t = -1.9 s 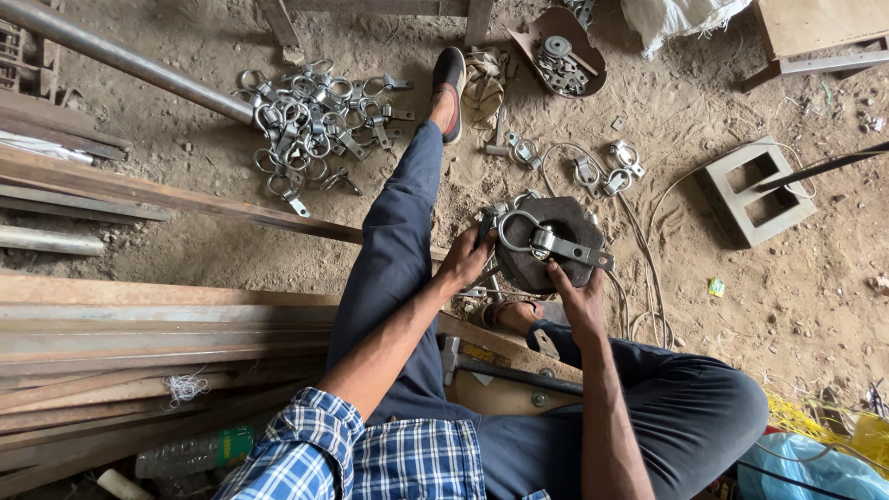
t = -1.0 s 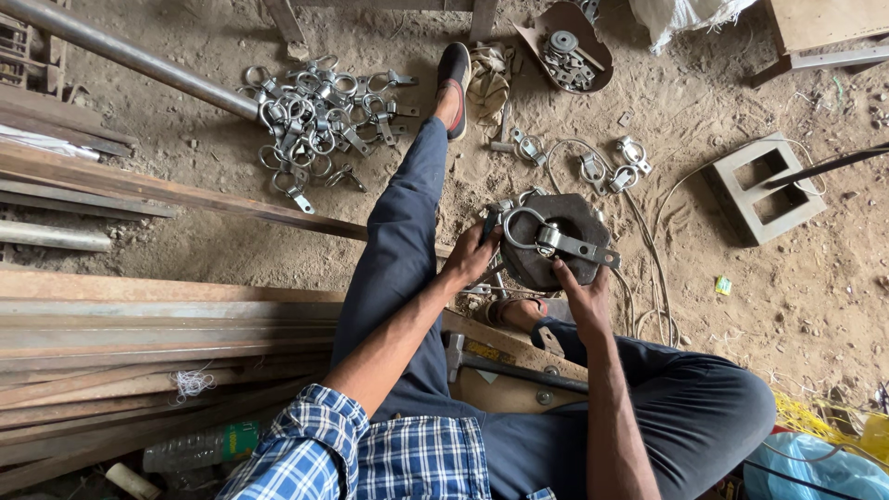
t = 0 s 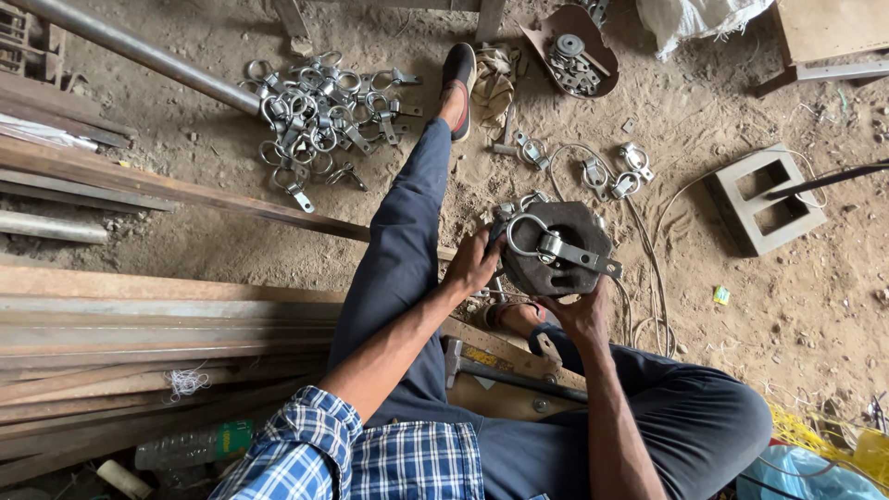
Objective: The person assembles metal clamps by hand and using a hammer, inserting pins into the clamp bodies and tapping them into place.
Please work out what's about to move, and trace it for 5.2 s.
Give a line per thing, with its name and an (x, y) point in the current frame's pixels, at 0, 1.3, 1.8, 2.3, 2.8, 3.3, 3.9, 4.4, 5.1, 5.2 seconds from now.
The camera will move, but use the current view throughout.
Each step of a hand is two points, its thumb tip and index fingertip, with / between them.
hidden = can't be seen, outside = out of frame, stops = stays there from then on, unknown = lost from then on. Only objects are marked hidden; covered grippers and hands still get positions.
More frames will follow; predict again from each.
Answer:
hammer with dark handle: (496, 372) (496, 372) (496, 372) (496, 372) (496, 372) (496, 372) (496, 372) (498, 374) (637, 334) (694, 347)
short steel punch: (493, 235) (475, 234) (488, 239) (489, 240) (488, 239) (488, 240) (488, 239) (482, 236) (491, 237) (529, 238)
left hand: (500, 236)/(499, 249) (484, 238)/(486, 246) (498, 240)/(495, 245) (498, 239)/(495, 250) (495, 241)/(494, 248) (497, 242)/(497, 248) (496, 239)/(494, 252) (487, 238)/(488, 249) (507, 254)/(508, 257) (549, 256)/(550, 254)
right hand: (534, 300)/(588, 262) (524, 305)/(576, 263) (529, 304)/(567, 268) (529, 304)/(571, 266) (530, 305)/(572, 267) (531, 307)/(570, 269) (535, 311)/(570, 274) (471, 392)/(477, 349) (623, 332)/(610, 327) (688, 345)/(654, 341)

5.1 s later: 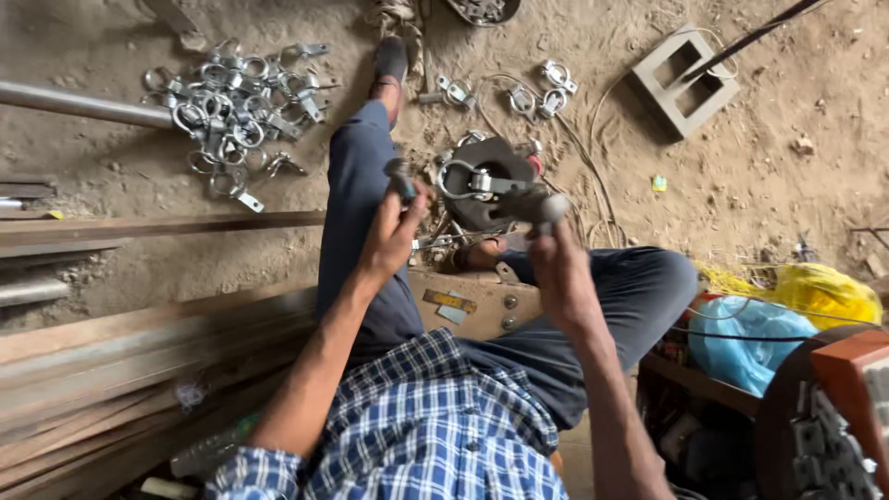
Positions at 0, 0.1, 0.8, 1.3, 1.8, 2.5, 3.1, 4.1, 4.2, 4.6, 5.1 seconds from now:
hammer with dark handle: (543, 239) (592, 237) (641, 289) (643, 290) (612, 253) (571, 192) (588, 295) (574, 288) stops
short steel punch: (401, 183) (438, 174) (494, 165) (501, 168) (514, 177) (521, 175) (532, 178) (512, 181) (507, 185) (517, 186) (519, 188)
left hand: (421, 195)/(425, 198) (461, 186)/(464, 183) (511, 174)/(511, 165) (519, 174)/(516, 167) (520, 184)/(519, 176) (527, 183)/(532, 157) (521, 184)/(534, 166) (522, 200)/(514, 191) (520, 203)/(512, 192) (515, 208)/(522, 168) (516, 208)/(524, 172)
right hand: (541, 240)/(533, 238) (598, 235)/(572, 240) (654, 289)/(621, 288) (652, 294)/(618, 292) (607, 261)/(582, 263) (566, 210)/(582, 200) (589, 292)/(575, 305) (577, 285)/(563, 302) stops

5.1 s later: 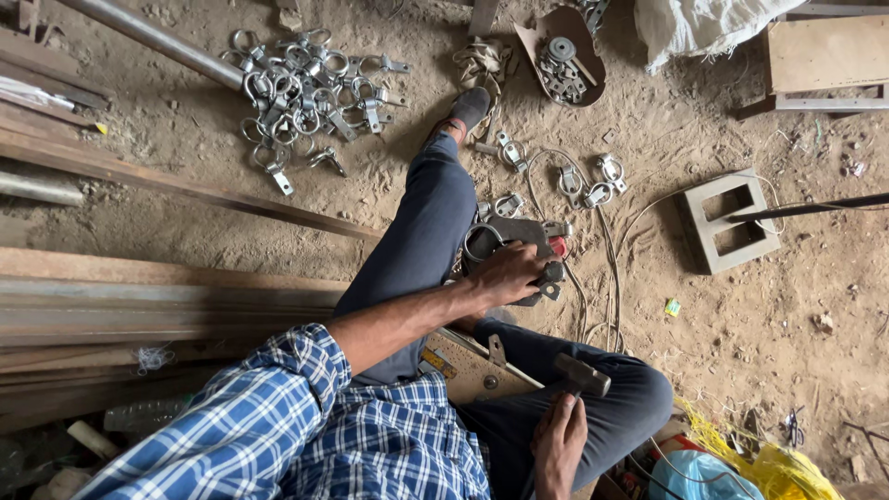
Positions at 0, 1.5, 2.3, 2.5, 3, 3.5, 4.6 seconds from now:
left hand: (539, 288)/(559, 260) (554, 292)/(560, 275) (551, 287)/(552, 265) (549, 289)/(555, 264) (551, 288)/(555, 267) (550, 290)/(558, 267) (522, 266)/(535, 257)

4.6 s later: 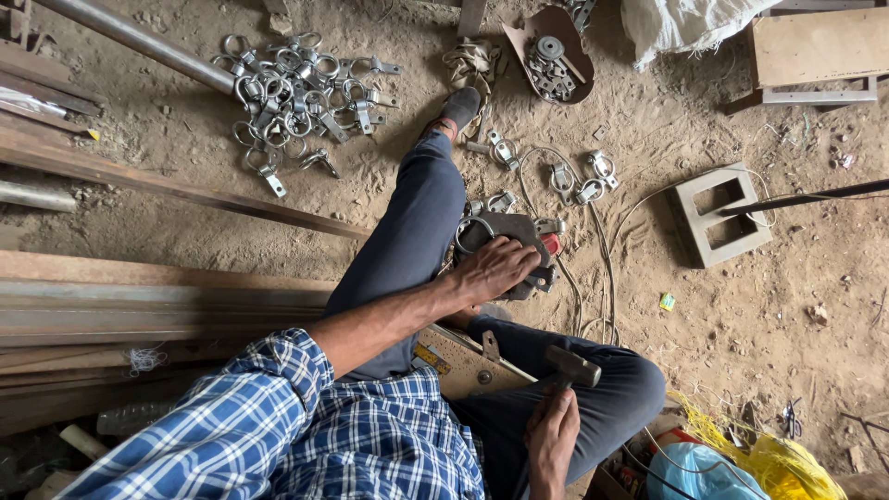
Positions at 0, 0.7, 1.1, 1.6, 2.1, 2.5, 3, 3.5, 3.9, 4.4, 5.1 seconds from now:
short steel punch: (536, 276) (533, 274) (538, 239) (534, 231) (546, 248) (547, 248) (545, 247) (543, 245) (541, 247) (543, 246) (543, 237)
left hand: (516, 264)/(529, 255) (522, 262)/(528, 251) (522, 250)/(530, 234) (530, 249)/(530, 228) (535, 259)/(540, 240) (536, 259)/(541, 240) (540, 259)/(545, 242) (538, 260)/(538, 245) (537, 260)/(538, 244) (538, 258)/(538, 242) (541, 252)/(544, 236)

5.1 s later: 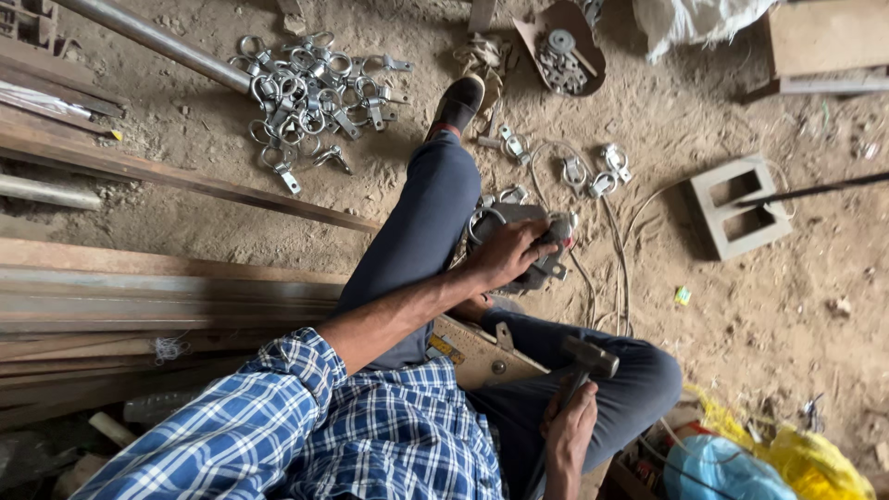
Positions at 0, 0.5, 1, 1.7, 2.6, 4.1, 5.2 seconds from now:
hammer with dark handle: (575, 383) (570, 379) (572, 376) (722, 428) (571, 402) (564, 410) (562, 253)
short steel punch: (554, 232) (531, 229) (525, 234) (540, 254) (494, 309) (425, 345) (425, 345)
metal ring clamp with strap: (507, 240) (507, 240) (507, 240) (507, 240) (507, 240) (508, 229) (491, 230)
left hand: (552, 247)/(556, 230) (548, 248)/(548, 236) (544, 254)/(546, 241) (545, 267)/(553, 252) (483, 308)/(498, 299) (452, 216)/(470, 210) (451, 226)/(455, 228)
right hand: (594, 382)/(556, 385) (592, 380)/(555, 379) (595, 378)/(557, 373) (653, 375)/(639, 368) (572, 398)/(553, 404) (576, 413)/(557, 407) (544, 278)/(570, 244)

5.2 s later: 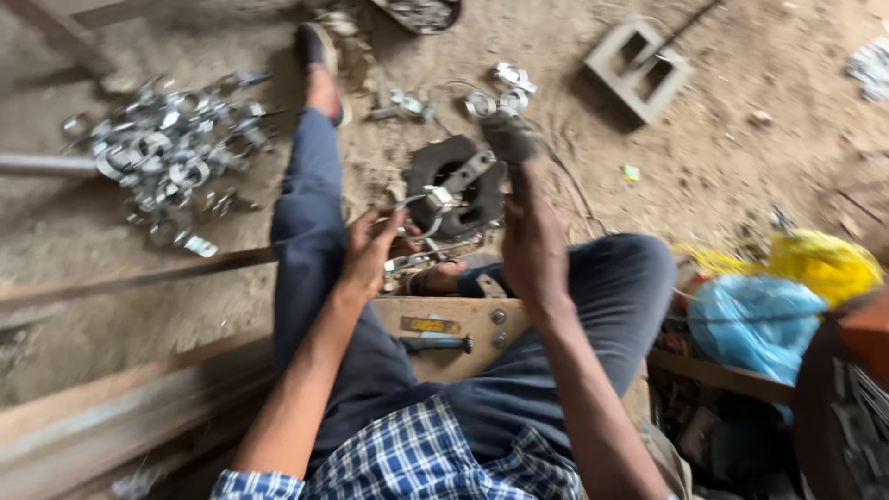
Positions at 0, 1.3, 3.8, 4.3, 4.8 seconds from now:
hammer with dark handle: (520, 174) (597, 396) hidden (597, 267) (560, 250)
metal ring clamp with strap: (440, 199) (432, 205) hidden (426, 166) (429, 216)
left hand: (399, 213)/(405, 213) (395, 220)/(405, 218) (384, 139)/(377, 139) (396, 187)/(401, 179) (407, 234)/(398, 226)
right hand: (515, 208)/(522, 160) (515, 230)/(519, 225) unknown

